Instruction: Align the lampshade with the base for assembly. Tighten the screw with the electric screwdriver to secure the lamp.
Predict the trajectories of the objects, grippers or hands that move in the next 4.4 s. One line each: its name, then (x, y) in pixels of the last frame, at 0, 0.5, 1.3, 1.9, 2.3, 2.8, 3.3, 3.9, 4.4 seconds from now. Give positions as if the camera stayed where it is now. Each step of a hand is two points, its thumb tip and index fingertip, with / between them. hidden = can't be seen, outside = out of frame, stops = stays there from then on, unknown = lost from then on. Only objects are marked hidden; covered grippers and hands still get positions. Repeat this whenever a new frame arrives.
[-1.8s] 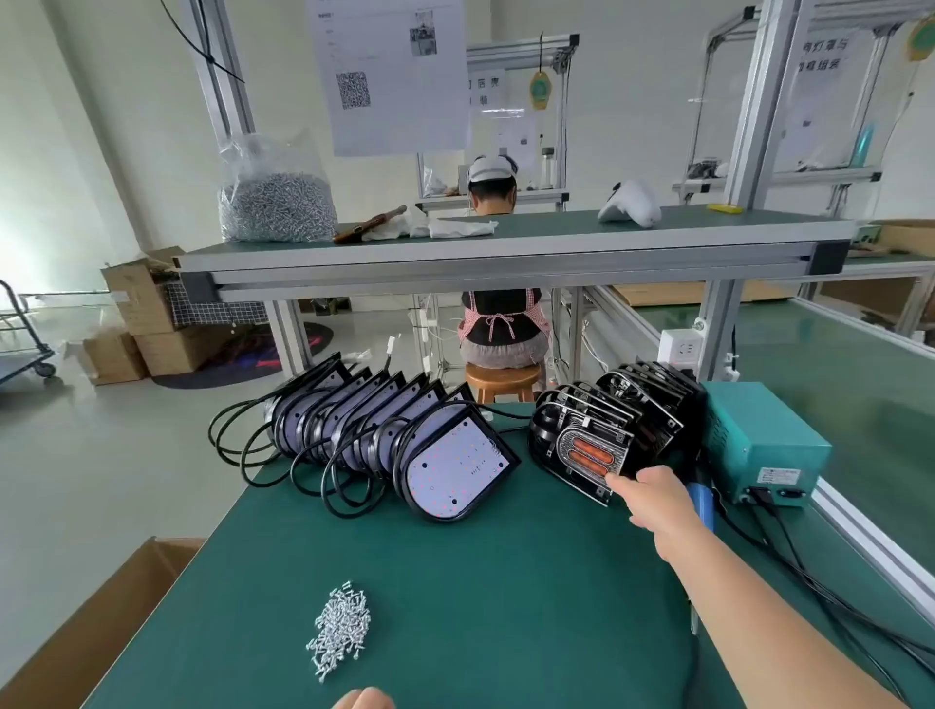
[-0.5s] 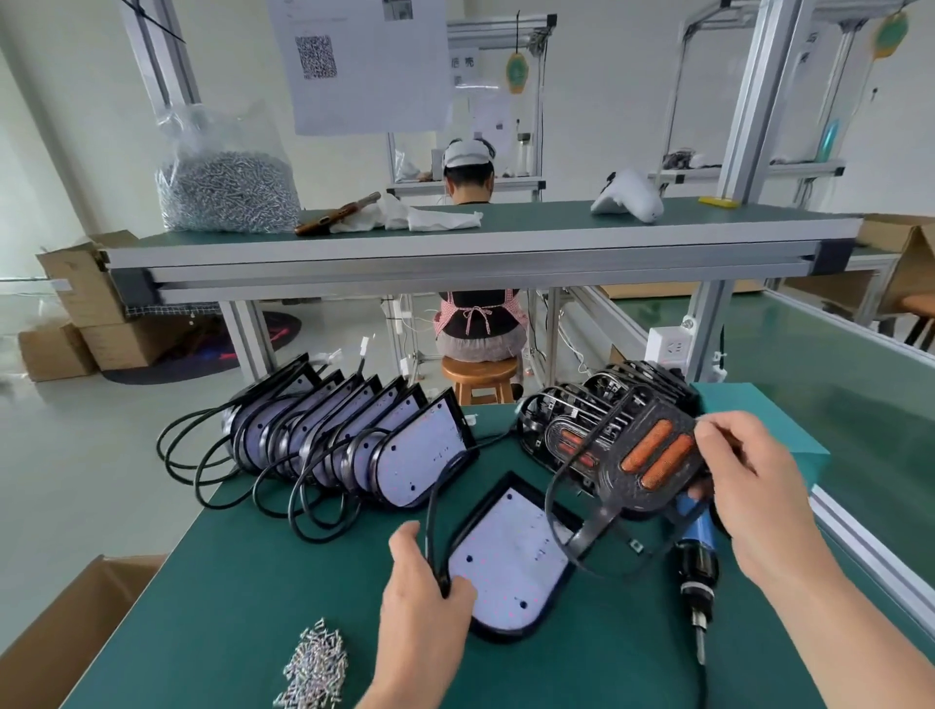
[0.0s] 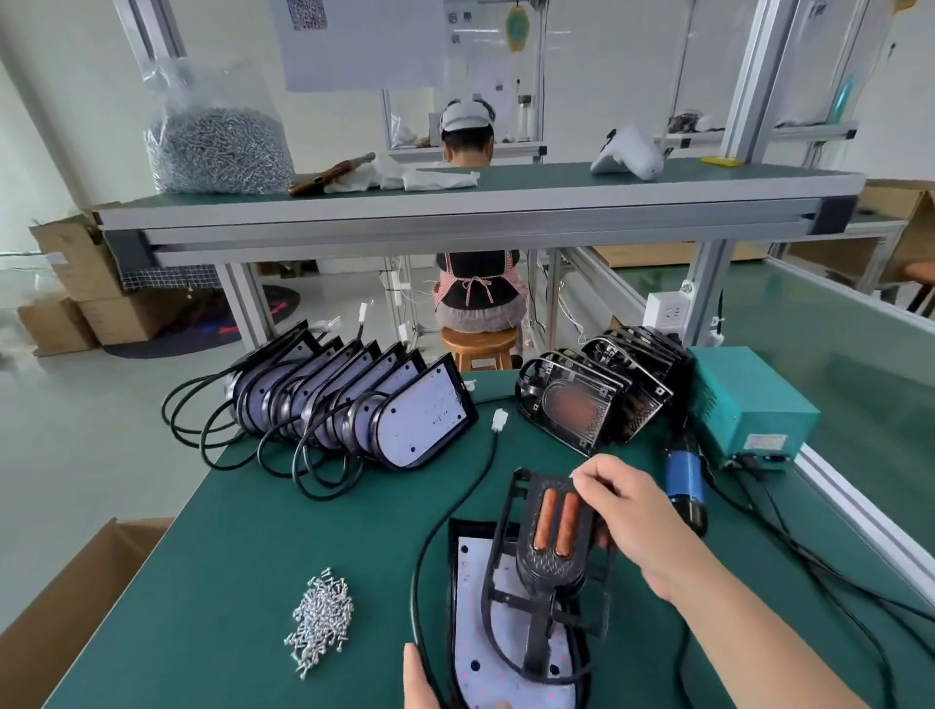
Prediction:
black lampshade frame with orange strips: hidden hidden (524, 633) (531, 644) (542, 646) stops
lamp base with white LED board and cable: hidden hidden (524, 646) (532, 658) (542, 657) stops
blue and black electric screwdriver: (684, 477) (684, 477) (684, 477) (684, 477) (684, 477) (684, 477) (711, 498) (797, 493) (747, 442)

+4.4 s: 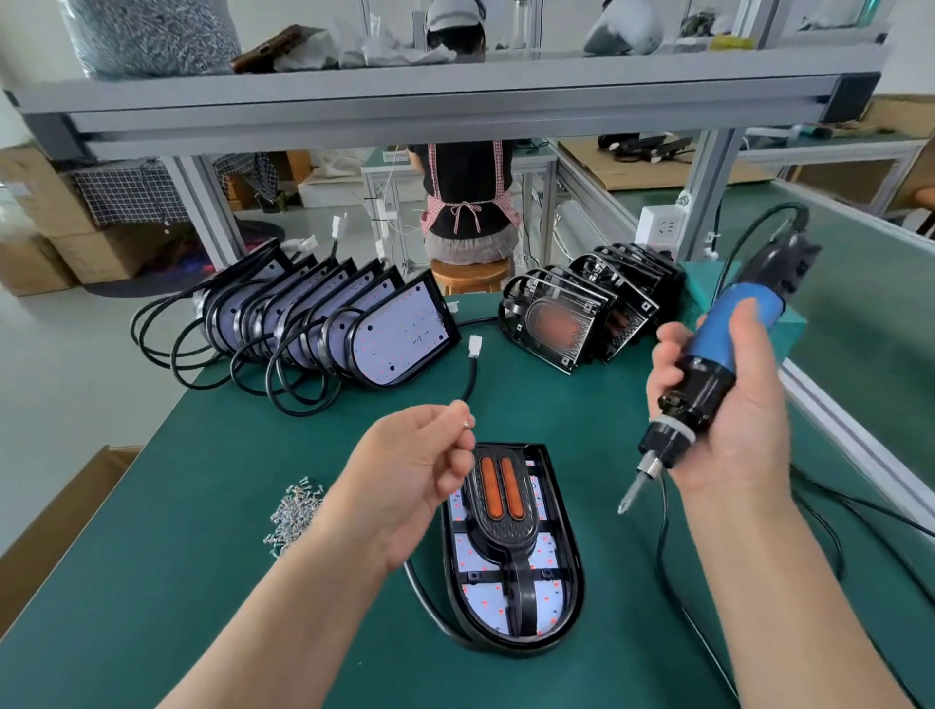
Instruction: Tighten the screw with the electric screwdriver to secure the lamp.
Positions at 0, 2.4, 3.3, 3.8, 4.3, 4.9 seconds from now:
blue and black electric screwdriver: (726, 336) (717, 328) (634, 326) (612, 328) (597, 323) (658, 272)
small silver screw: (469, 425) (512, 434) (538, 461) (535, 461) stops
left hand: (464, 411)/(470, 426) (483, 410)/(499, 423) (491, 486)/(445, 458) (492, 487)/(451, 455) (490, 491)/(458, 463) (490, 488)/(458, 460)
right hand: (737, 302)/(685, 313) (682, 277)/(694, 291) (594, 306)/(615, 309) (568, 310)/(588, 308) (552, 321)/(576, 318) (599, 263)/(618, 241)

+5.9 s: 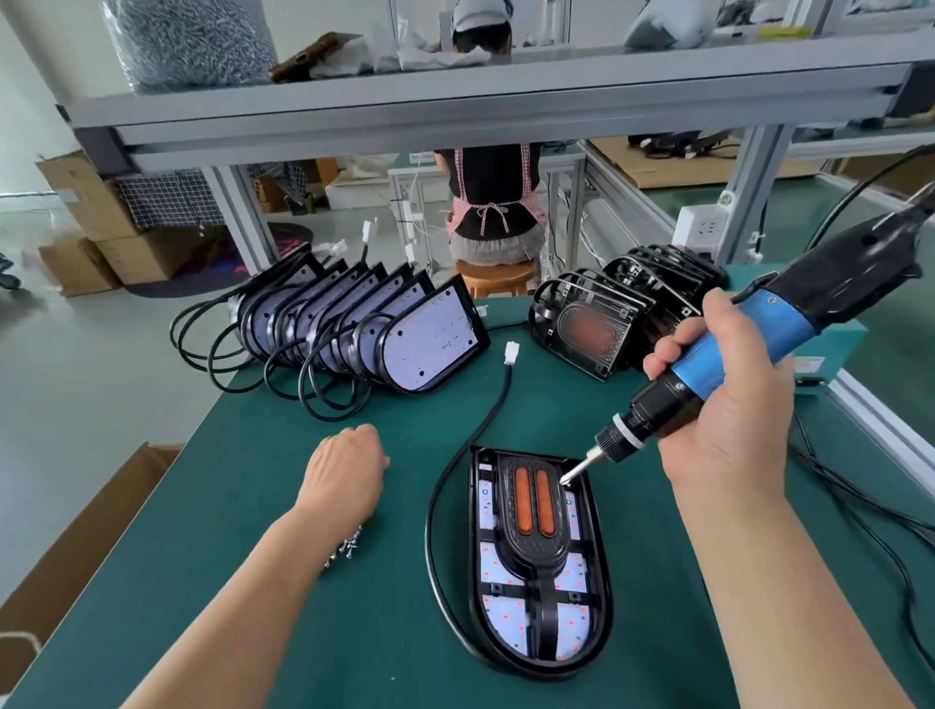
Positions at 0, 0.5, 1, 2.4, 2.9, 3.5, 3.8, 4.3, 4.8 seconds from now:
blue and black electric screwdriver: (745, 341) (747, 359) (787, 384) (777, 393) (690, 432) (668, 444) (654, 450) (759, 398) (786, 406)
small silver screw: (461, 495) (524, 511) (549, 517) (592, 557) (580, 595) (577, 599) (576, 609) hidden hidden
left hand: (378, 447)/(369, 451) (518, 522)/(524, 507) (551, 531)/(553, 509) (509, 505)/(466, 445) (529, 517)/(489, 481) (533, 518)/(502, 488) (532, 516)/(500, 482) (380, 487)/(392, 492) (355, 495)/(368, 501)
right hand: (700, 296)/(714, 318) (698, 310)/(702, 330) (740, 327)/(739, 345) (713, 353)/(728, 360) (627, 408)/(653, 399) (603, 431)/(630, 424) (591, 449)/(600, 418) (724, 345)/(745, 337) (725, 355)/(746, 349)

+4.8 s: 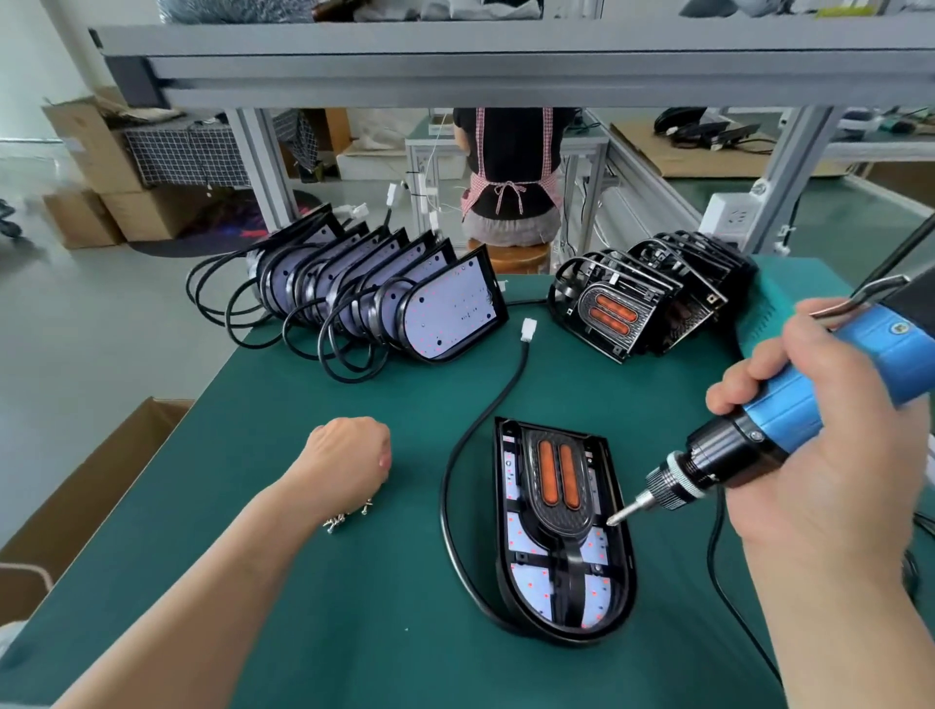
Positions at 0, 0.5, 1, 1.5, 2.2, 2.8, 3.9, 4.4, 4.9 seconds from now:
blue and black electric screwdriver: (840, 380) (821, 328) (783, 330) (776, 331) (692, 278) (585, 297) (558, 306) (666, 303) (676, 348)
small silver screw: hidden (532, 471) (535, 479) (540, 483) (531, 427) (507, 444) (506, 444) (508, 443) hidden
left hand: (370, 455)/(383, 462) (523, 483)/(533, 461) (529, 491)/(542, 470) (541, 494)/(546, 425) (559, 476)/(485, 411) (545, 477)/(511, 453) (556, 475)/(515, 435) (419, 445)/(415, 451) (380, 468)/(383, 470)
right hand: (781, 327)/(802, 322) (769, 265)/(777, 286) (722, 270)/(737, 291) (712, 279)/(734, 295) (635, 249)/(666, 257) (540, 278)/(564, 271) (500, 298)/(512, 265) (602, 279)/(626, 262) (620, 315)/(645, 317)

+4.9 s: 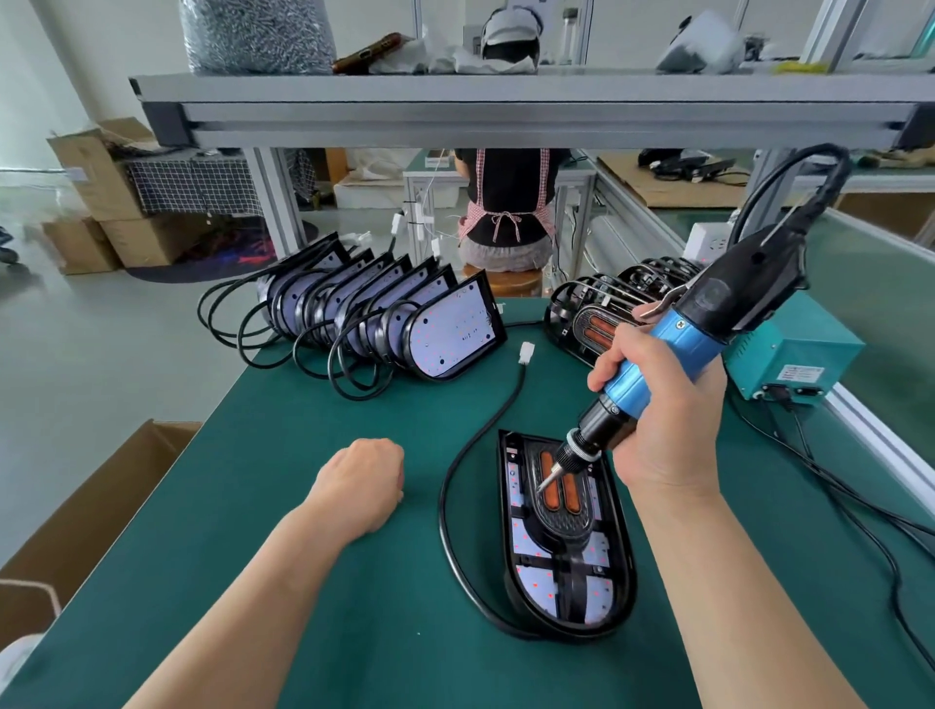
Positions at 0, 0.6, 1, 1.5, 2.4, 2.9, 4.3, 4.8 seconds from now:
blue and black electric screwdriver: (665, 360) (692, 367) (708, 366) (705, 365) (714, 380) (710, 374) (613, 403) (590, 416)
small silver screw: hidden (487, 472) (514, 481) (520, 482) (518, 480) (539, 510) (528, 561) (527, 563)
left hand: (388, 480)/(392, 482) (484, 469)/(480, 467) (508, 486)/(514, 479) (515, 496)/(521, 485) (509, 487)/(518, 476) (485, 472)/(465, 444) (546, 484)/(509, 492) (537, 494)/(520, 482)
right hand: (614, 331)/(637, 332) (645, 330)/(668, 337) (665, 319)/(679, 333) (663, 323)/(678, 333) (669, 340)/(687, 351) (660, 336)/(683, 346) (559, 388)/(582, 380) (529, 403)/(532, 367)

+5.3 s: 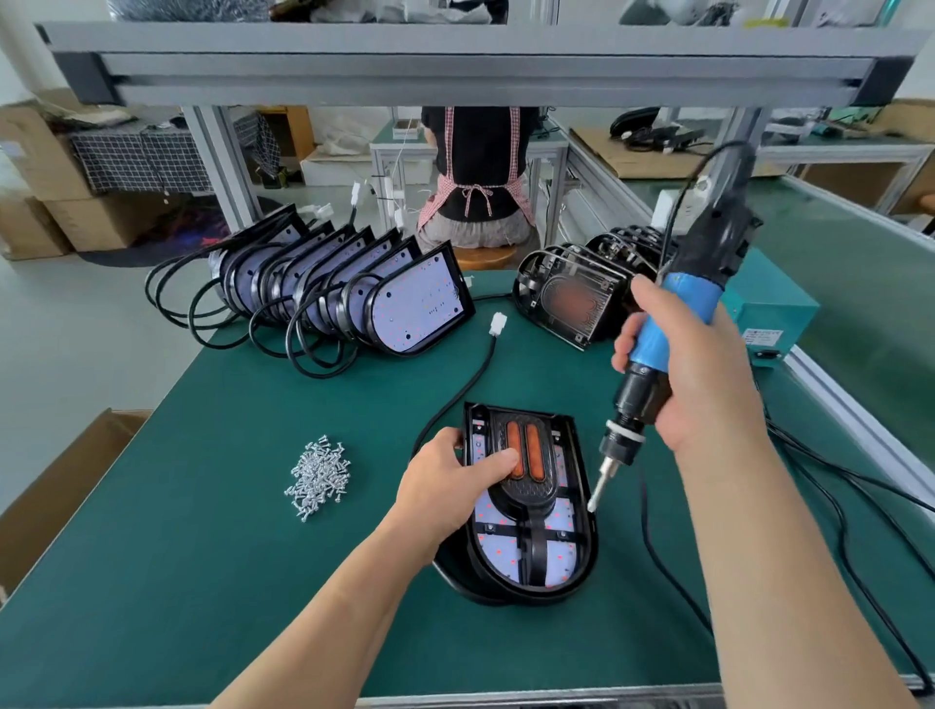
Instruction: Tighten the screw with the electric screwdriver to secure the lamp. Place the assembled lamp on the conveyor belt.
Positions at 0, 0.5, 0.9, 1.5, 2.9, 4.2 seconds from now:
black lampshade frame with orange strips: (527, 497) (526, 495) (516, 497) (504, 492) (480, 472) (870, 369)
lamp base with white LED board and cable: (527, 506) (526, 504) (516, 505) (504, 501) (481, 480) (872, 374)
blue and black electric screwdriver: (675, 319) (641, 405) (629, 394) (612, 399) stops
left hand: (525, 449)/(496, 448) (518, 448)/(493, 448) (466, 445)/(448, 433) (452, 451)/(437, 456) (422, 446)/(411, 464) (549, 456)/(521, 427)
right hand: (628, 281)/(644, 294) (612, 379)/(631, 391) (597, 403)/(643, 376) (571, 386)/(548, 370) (485, 452)/(486, 432) (889, 369)/(894, 353)

